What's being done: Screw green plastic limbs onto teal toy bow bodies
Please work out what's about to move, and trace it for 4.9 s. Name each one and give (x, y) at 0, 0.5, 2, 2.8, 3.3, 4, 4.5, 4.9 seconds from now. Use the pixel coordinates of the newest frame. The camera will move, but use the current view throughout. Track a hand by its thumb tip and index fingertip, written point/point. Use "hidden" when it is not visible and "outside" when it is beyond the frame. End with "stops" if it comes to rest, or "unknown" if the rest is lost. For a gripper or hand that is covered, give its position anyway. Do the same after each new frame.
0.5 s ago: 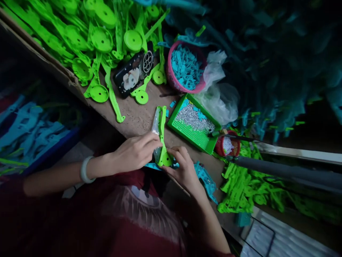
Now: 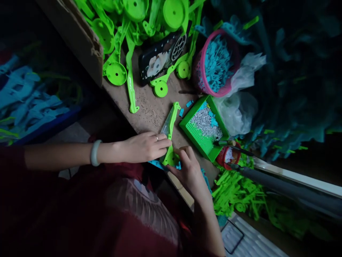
green plastic limb cover: (170, 136) (176, 134) (188, 145) (193, 146) (200, 148) (192, 147) (187, 144) (197, 143)
clear plastic limb insert: (166, 126) (165, 128) (159, 139) (164, 139) (167, 138) (165, 132) stops
left hand: (162, 153)/(166, 154) (161, 159)/(170, 164) (181, 152)/(177, 135) (201, 130)/(188, 125) (215, 114)/(197, 112) (172, 171)/(166, 167) (173, 167)/(155, 171) (193, 154)/(176, 149)
right hand: (168, 162)/(171, 154) (169, 163)/(170, 150) (178, 168)/(174, 160) (175, 157)/(176, 160) (179, 157)/(183, 162) (184, 158)/(182, 159) (179, 155)/(174, 154) (248, 186)/(263, 190)

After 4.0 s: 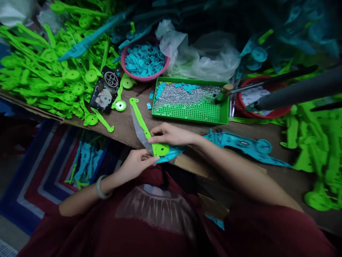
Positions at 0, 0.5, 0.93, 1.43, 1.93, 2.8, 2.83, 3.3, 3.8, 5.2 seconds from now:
green plastic limb cover: (146, 131) (146, 132) (146, 133) (157, 132) stops
gray electric screwdriver: (297, 90) (297, 90) (297, 90) outside (242, 63) (250, 74) (246, 86) (241, 74) (237, 66) (243, 68)
left hand: (159, 159)/(158, 159) (160, 156)/(150, 167) (156, 135)/(151, 139) (184, 121)/(191, 106) (151, 155)/(159, 146) (161, 151)/(172, 146) (161, 151)/(171, 146) (161, 152)/(169, 145) (161, 152)/(172, 147) (159, 153)/(169, 147)
right hand: (147, 143)/(157, 144) (143, 143)/(150, 144) (250, 129)/(265, 122) (262, 84)/(298, 42) (196, 83)/(206, 74) (204, 91)/(212, 77) (203, 100)/(212, 83) unknown

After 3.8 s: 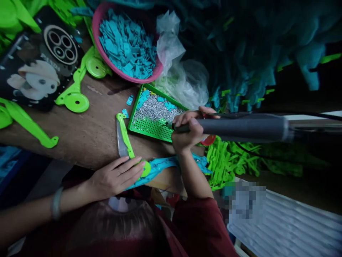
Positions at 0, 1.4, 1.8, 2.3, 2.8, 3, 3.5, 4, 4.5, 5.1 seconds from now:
teal toy bow body: (174, 163) (174, 163) (174, 163) (174, 163) (174, 163) (174, 163) (163, 166) (156, 198) (151, 177) (160, 174)
green plastic limb cover: (129, 146) (129, 146) (129, 146) (129, 146) (129, 146) (129, 146) (129, 146) (108, 153) (107, 132) (136, 138)
clear plastic limb insert: (121, 144) (121, 144) (121, 144) (121, 144) (121, 144) (121, 144) (121, 144) (103, 154) (100, 132) (131, 143)
gray electric screwdriver: (238, 128) (264, 153) (230, 122) hidden hidden outside (326, 185) stops
thin wire with LED: hidden hidden hidden hidden hidden hidden hidden (183, 189) outside (267, 222)
left hand: (133, 176)/(144, 170) (130, 179)/(143, 171) (133, 180)/(144, 172) (136, 179)/(145, 171) (130, 179)/(141, 170) (102, 192)/(119, 165) (155, 171)/(163, 161) (144, 201)/(164, 203) (144, 186)/(154, 178) (182, 171)/(177, 168)
right hand: (198, 121)/(206, 112) (191, 136)/(202, 122) (187, 116)/(197, 110) (135, 107)/(147, 94) (107, 106)/(119, 90) (263, 139)/(276, 129) (191, 209)/(202, 213) (191, 204)/(188, 197) outside (276, 223)/(277, 221)

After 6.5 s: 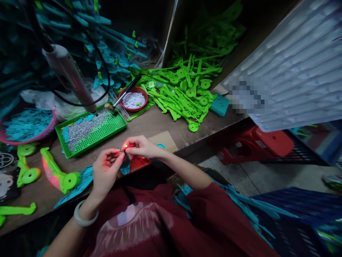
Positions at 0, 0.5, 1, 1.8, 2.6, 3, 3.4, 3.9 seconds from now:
teal toy bow body: (125, 165) (121, 159) (125, 159) stops
green plastic limb half: hidden hidden hidden (132, 123) (85, 150) (98, 194) (100, 191) (104, 193)
thin wire with LED: (125, 148) (133, 141) hidden hidden (99, 175) hidden hidden hidden
left hand: (124, 155)/(117, 152) (111, 161)/(109, 156) (185, 106)/(179, 105) unknown
right hand: (124, 152)/(123, 150) (138, 139)/(136, 140) (171, 125)/(168, 121) (152, 140)/(150, 135) (102, 179)/(102, 183) (107, 174)/(109, 180) (111, 175)/(111, 176) (117, 175)/(114, 178)

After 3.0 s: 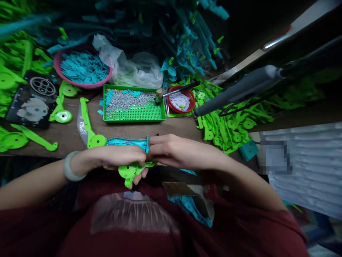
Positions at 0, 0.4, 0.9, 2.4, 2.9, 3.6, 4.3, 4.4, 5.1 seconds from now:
teal toy bow body: (142, 145) (142, 145) (142, 145) (142, 145) (142, 145) (142, 145) (142, 145) (151, 146) (153, 146)
green plastic limb half: (136, 171) (138, 169) (140, 173) (151, 179) (154, 176) (157, 179) (164, 166) (166, 152) (175, 146)
left hand: (143, 168)/(147, 177) (141, 170)/(144, 178) (151, 173)/(149, 180) (166, 179)/(156, 186) (165, 180)/(157, 184) (165, 183)/(154, 188) (165, 172)/(157, 183) (165, 160)/(159, 171) (176, 154)/(168, 167)
right hand: (154, 158)/(151, 164) (152, 160)/(148, 160) (156, 163)/(150, 163) (163, 172)/(160, 174) (160, 174)/(163, 176) (163, 177)/(165, 179) (169, 165)/(168, 165) (181, 156)/(179, 149) (178, 163)/(177, 159)

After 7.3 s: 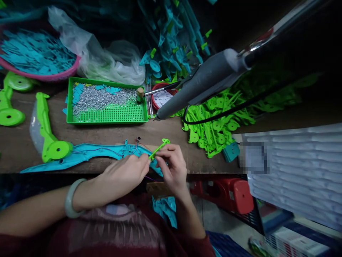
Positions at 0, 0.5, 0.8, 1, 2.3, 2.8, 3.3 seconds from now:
teal toy bow body: (128, 151) (128, 151) (128, 151) (128, 151) (109, 149) stops
green plastic limb half: (153, 155) (153, 154) (157, 157) (158, 157) (169, 152) (167, 149) (167, 150)
thin wire with LED: (154, 156) (153, 157) hidden hidden (165, 159) (163, 155) (165, 156)
left hand: (143, 163)/(141, 167) (143, 163)/(141, 169) (150, 166)/(144, 171) (152, 166)/(150, 164) (148, 168)/(147, 167) (147, 168)/(147, 168) (150, 169)/(151, 168)
right hand: (158, 157)/(155, 155) (157, 157)/(155, 157) (159, 157)/(163, 156) (160, 159)/(160, 153) (183, 141)/(182, 144) (176, 136)/(178, 139) (175, 135)/(177, 137)

